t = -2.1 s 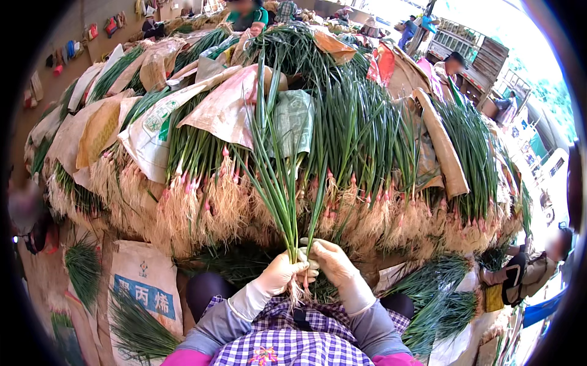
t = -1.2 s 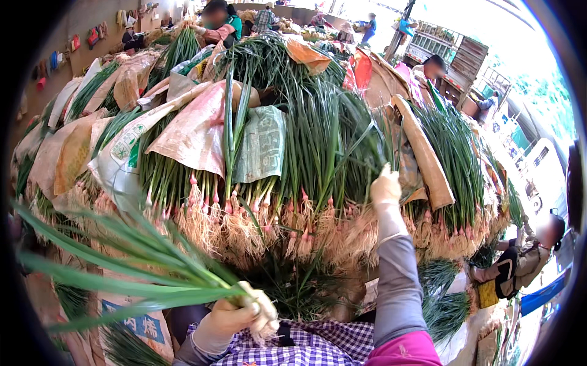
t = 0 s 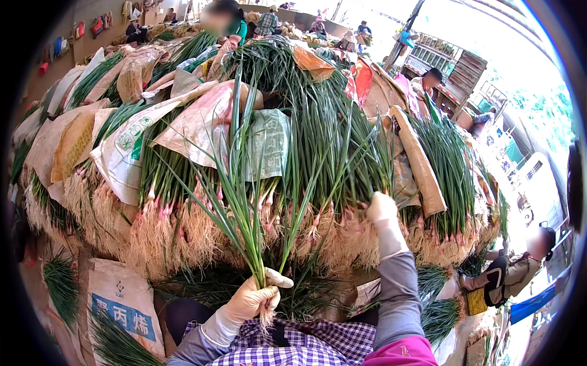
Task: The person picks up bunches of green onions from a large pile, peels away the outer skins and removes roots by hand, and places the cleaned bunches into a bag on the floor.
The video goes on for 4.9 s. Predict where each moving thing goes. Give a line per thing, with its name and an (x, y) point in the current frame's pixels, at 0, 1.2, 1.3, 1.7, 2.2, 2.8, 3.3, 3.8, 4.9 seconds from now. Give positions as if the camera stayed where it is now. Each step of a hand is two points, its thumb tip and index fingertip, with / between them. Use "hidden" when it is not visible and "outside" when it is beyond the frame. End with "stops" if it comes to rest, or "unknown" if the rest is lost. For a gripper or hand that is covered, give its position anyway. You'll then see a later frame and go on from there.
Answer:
small bunch of green onions: (252, 233) (267, 248) (265, 245) (267, 250) (270, 252) (282, 247) (273, 248) (271, 248) (229, 226)
left hand: (275, 288)/(277, 280) (286, 294)/(283, 294) (284, 290)/(285, 284) (283, 287)/(288, 286) (284, 290)/(288, 287) (285, 290)/(283, 284) (281, 285)/(288, 287) (271, 286)/(288, 285) (257, 267)/(270, 257)
right hand: (365, 207)/(375, 202) (292, 278)/(291, 277) (315, 266)/(313, 268) (307, 276)/(303, 276) (301, 270)/(303, 272) (290, 278)/(297, 285) (305, 290)/(303, 280) (310, 272)/(310, 268) (316, 265)/(314, 260)

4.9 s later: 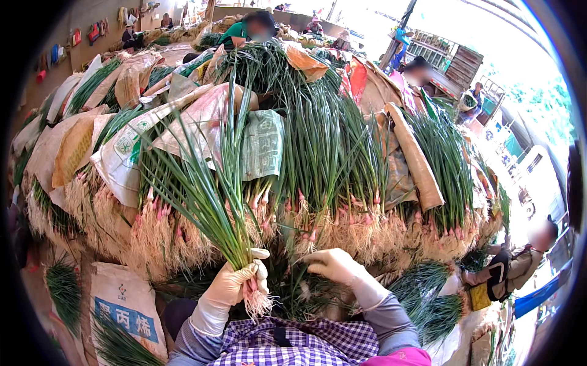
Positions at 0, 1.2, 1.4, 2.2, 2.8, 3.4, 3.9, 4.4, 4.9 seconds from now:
small bunch of green onions: (225, 224) (453, 264) (471, 306) hidden hidden hidden hidden hidden hidden
thick bunch of green onions: hidden hidden hidden (382, 179) (332, 214) (321, 226) (310, 227) (270, 215) (306, 221)
left hand: (253, 264)/(265, 253) (390, 305)/(393, 279) (347, 271)/(345, 264) (282, 265)/(290, 265) (321, 268)/(321, 265) (298, 272)/(316, 276) (288, 280)/(300, 291) (294, 264)/(304, 265) (308, 268)/(306, 267)
right hand: (313, 261)/(312, 257) (432, 306)/(434, 303) (440, 333)/(439, 333) (381, 201)/(385, 194) (315, 253)/(319, 257) (309, 243)/(304, 241) (321, 235)/(316, 242) (377, 185)/(374, 181) (343, 240)/(338, 246)

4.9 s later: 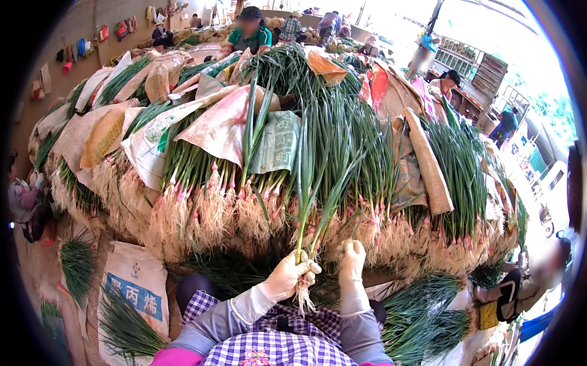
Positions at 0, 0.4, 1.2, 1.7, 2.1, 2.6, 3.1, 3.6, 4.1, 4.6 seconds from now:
thick bunch of green onions: (310, 215) (277, 207) (312, 210) (316, 208) (313, 217) (312, 219) (278, 194) (304, 214) (293, 215) (264, 203)
left hand: (308, 260)/(306, 258) (273, 246)/(290, 235) (317, 247)/(317, 244) (327, 258)/(331, 260) (317, 267)/(318, 267) (309, 262)/(310, 265) (288, 243)/(290, 234) (320, 264)/(322, 261) (301, 267)/(307, 265) (265, 271)/(268, 265)
right hand: (347, 238)/(341, 243) (376, 203)/(379, 205) (378, 205)/(385, 205) (356, 228)/(357, 228) (335, 247)/(334, 248) (318, 247)/(320, 252) (365, 209)/(371, 213) (316, 252)/(321, 245) (312, 240)/(305, 248) (371, 196)/(381, 196)

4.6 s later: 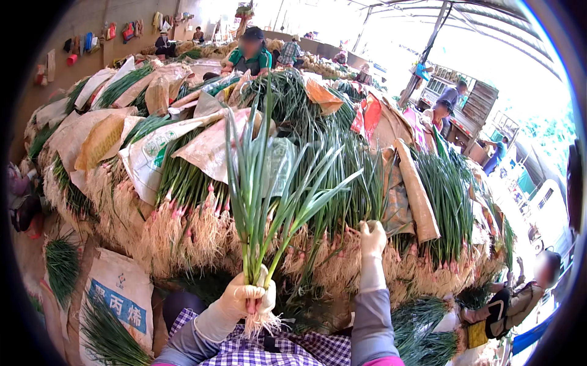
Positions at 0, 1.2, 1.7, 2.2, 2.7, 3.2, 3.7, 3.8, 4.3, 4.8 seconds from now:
thick bunch of green onions: (260, 227) (282, 244) (282, 240) (276, 236) (296, 242) (267, 238) (293, 242) (297, 243) (278, 234) (277, 238)
left hand: (259, 292)/(261, 287) (282, 289)/(282, 290) (281, 289)/(284, 288) (292, 289)/(297, 277) (304, 289)/(309, 293) (272, 289)/(273, 285) (303, 293)/(305, 295) (303, 292)/(304, 294) (283, 290)/(285, 283) (290, 291)/(294, 289)
right hand: (361, 223)/(370, 223) (308, 268)/(297, 274) (300, 267)/(295, 273) (373, 231)/(377, 231) (310, 276)/(307, 276) (323, 270)/(329, 273) (335, 268)/(335, 273) (309, 280)/(313, 282) (370, 239)/(374, 238) (346, 263)/(344, 264)

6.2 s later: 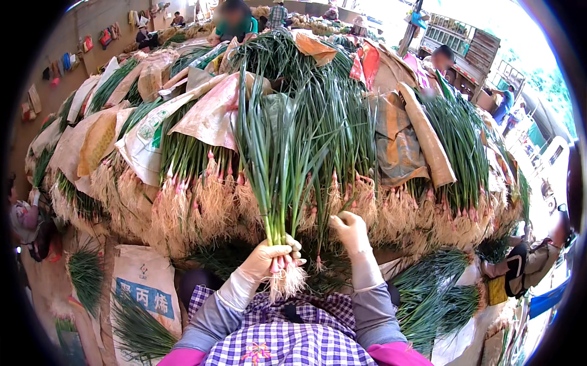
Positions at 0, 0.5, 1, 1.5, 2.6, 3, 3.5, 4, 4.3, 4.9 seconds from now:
thick bunch of green onions: (276, 199) (271, 204) (277, 208) (288, 203) (267, 194) (272, 197) (275, 188) (282, 197) (272, 195) (270, 196)
left hand: (291, 249)/(295, 245) (291, 263)/(297, 254) (292, 266)/(294, 262) (300, 268)/(306, 265) (282, 261)/(294, 247) (293, 256)/(298, 249) (282, 248)/(299, 232) (296, 256)/(302, 253) (284, 251)/(289, 247) (282, 252)/(286, 246)
right hand: (329, 224)/(334, 226) (332, 227)/(331, 226) (304, 237)/(298, 239) (300, 236)/(302, 234) (352, 184)/(356, 183) (307, 228)/(310, 232) (355, 181)/(365, 180) (315, 226)/(313, 229) (306, 222)/(302, 230) (309, 214)/(305, 220)

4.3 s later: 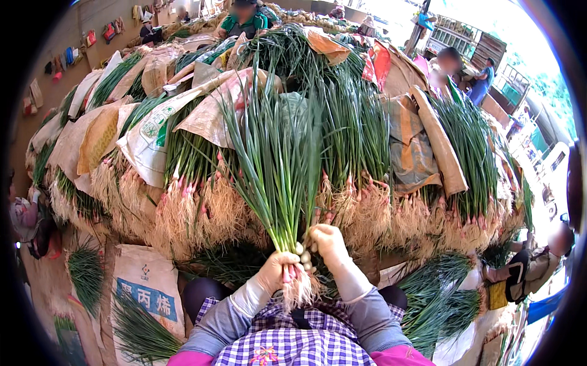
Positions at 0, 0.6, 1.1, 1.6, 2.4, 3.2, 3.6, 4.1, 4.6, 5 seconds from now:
thick bunch of green onions: (283, 201) (282, 203) (278, 202) (279, 198) (280, 199) (268, 197) (280, 201) (274, 206) (272, 196) (253, 192)
left hand: (295, 260)/(300, 256) (295, 262)/(298, 255) (289, 260)/(296, 253) (300, 262)/(305, 249) (295, 263)/(304, 253) (286, 258)/(295, 240) (298, 266)/(303, 253) (291, 269)/(295, 256) (297, 273)/(303, 260) (286, 265)/(289, 251)
right hand: (316, 229)/(313, 237) (319, 220)/(314, 226) (306, 244)/(304, 243) (361, 178)/(367, 171) (313, 224)/(312, 228) (357, 177)/(353, 174) (316, 227)/(315, 231) (324, 224)/(319, 230) (443, 268)/(441, 268) (381, 192)/(383, 186)

